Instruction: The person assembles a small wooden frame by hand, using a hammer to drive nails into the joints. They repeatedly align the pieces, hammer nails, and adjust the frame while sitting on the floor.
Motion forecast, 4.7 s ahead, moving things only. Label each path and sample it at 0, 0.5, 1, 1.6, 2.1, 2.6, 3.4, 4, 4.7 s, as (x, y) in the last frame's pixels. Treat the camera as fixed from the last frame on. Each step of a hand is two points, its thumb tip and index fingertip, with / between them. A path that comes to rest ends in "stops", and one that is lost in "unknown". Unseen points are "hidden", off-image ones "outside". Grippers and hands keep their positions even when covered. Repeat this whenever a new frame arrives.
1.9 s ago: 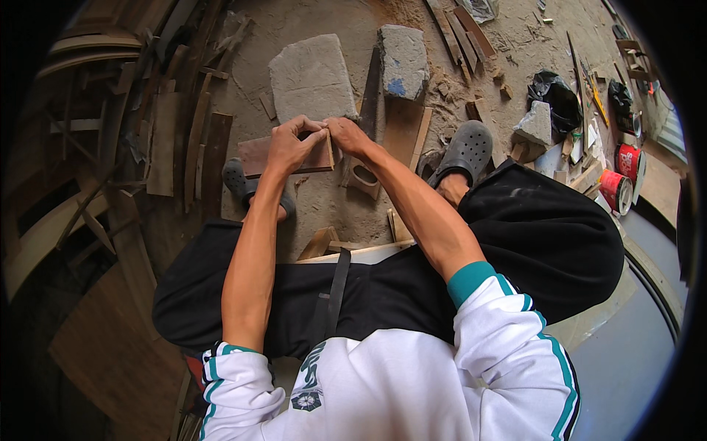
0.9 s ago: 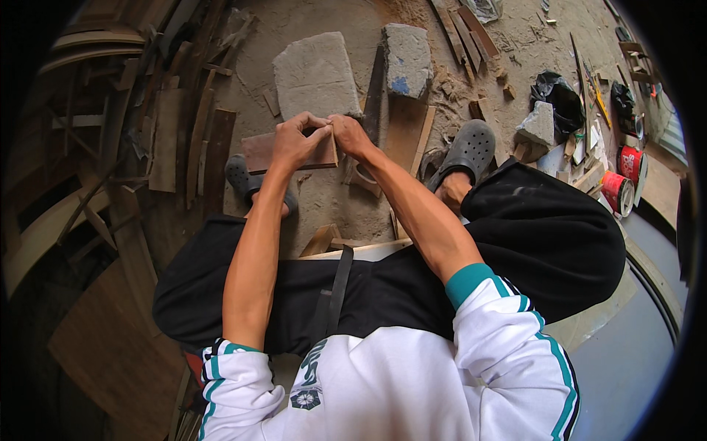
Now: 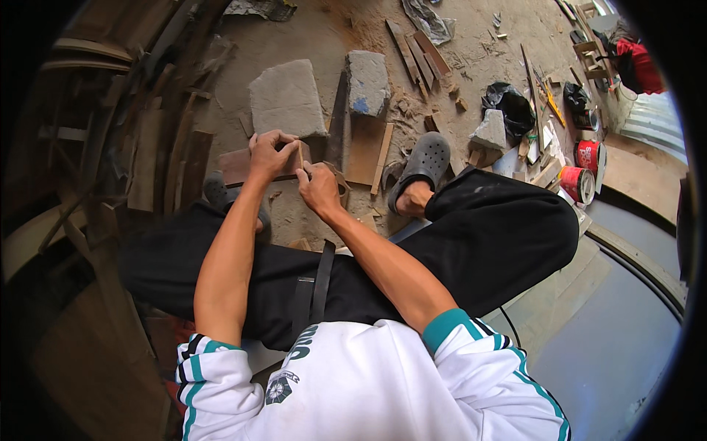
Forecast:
left hand: (297, 144)/(293, 144) (301, 138)/(299, 137) (299, 150)/(295, 142) (298, 162)/(287, 139) (300, 166)/(287, 145) (299, 165)/(285, 144) (299, 164)/(291, 157) (298, 160)/(296, 153) (294, 155)/(292, 148)
right hand: (298, 173)/(305, 164) (309, 135)/(311, 129) (306, 139)/(307, 137) (312, 155)/(314, 149) (306, 165)/(309, 155) (304, 167)/(304, 155) (312, 170)/(299, 156) (315, 169)/(298, 153) (374, 156)/(380, 158)

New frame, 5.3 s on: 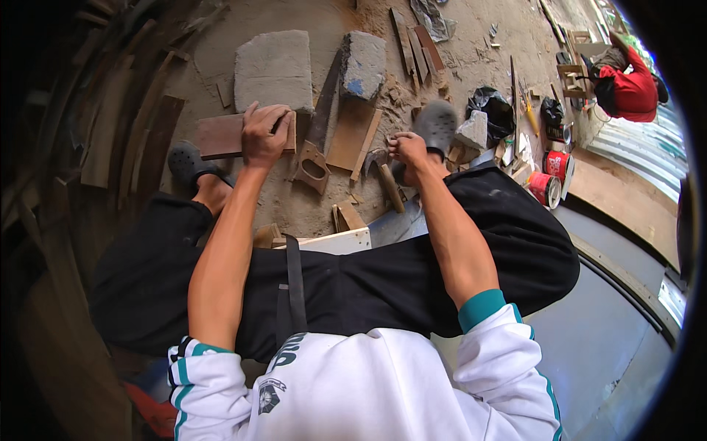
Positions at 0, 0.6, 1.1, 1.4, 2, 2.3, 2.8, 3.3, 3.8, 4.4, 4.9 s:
claw hammer with wooden handle: (387, 180) (383, 165) (384, 157) (375, 140) (324, 102) (321, 105) (319, 108) (333, 111) (341, 120) (312, 89) (307, 95)
right hand: (395, 135)/(391, 135) (379, 177)/(387, 170) (379, 172)/(389, 169) (363, 147)/(372, 144) (300, 125)/(302, 118) (294, 127)/(297, 118) (295, 129)/(297, 122) (307, 125)/(310, 123) (312, 135)/(315, 146) (290, 121)/(296, 116) (296, 125)/(296, 120)

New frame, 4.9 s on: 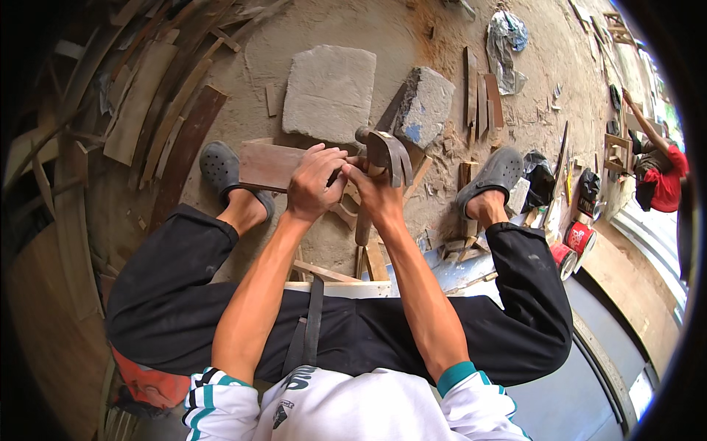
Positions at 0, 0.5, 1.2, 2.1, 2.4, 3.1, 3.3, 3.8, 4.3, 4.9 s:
claw hammer with wooden handle: (378, 172) (394, 180) (397, 208) (355, 238) (351, 231) (347, 232) (344, 234) (338, 227) (344, 227) (371, 213)
left hand: (342, 169)/(346, 157) (343, 170)/(344, 160) (342, 179)/(343, 172) (340, 185)/(341, 173) (337, 185)/(341, 174) (338, 185)/(339, 171) (340, 182)/(340, 170) (337, 178)/(336, 167) (340, 176)/(339, 169) (343, 175)/(346, 165)
right hand: (348, 168)/(348, 160) (362, 169)/(369, 165) (369, 197)/(379, 197) (355, 238)/(368, 227) (350, 238)/(363, 224) (345, 234)/(358, 219) (341, 235)/(356, 215) (338, 230)/(354, 221) (339, 228)/(359, 220) (354, 214)/(361, 211)

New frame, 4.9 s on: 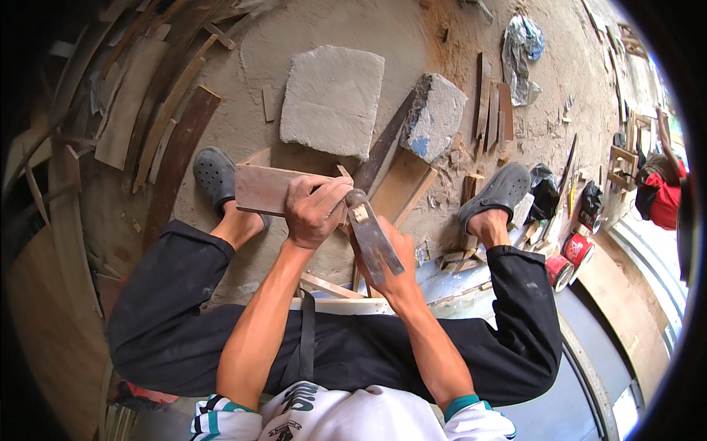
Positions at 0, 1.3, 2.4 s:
claw hammer with wooden handle: (372, 237) (384, 225) (390, 217)
left hand: (344, 195)/(348, 185) (349, 188)/(351, 179) (348, 179)/(349, 173)
right hand: (355, 237)/(363, 234) (357, 222)/(364, 220) (366, 223)/(376, 210)

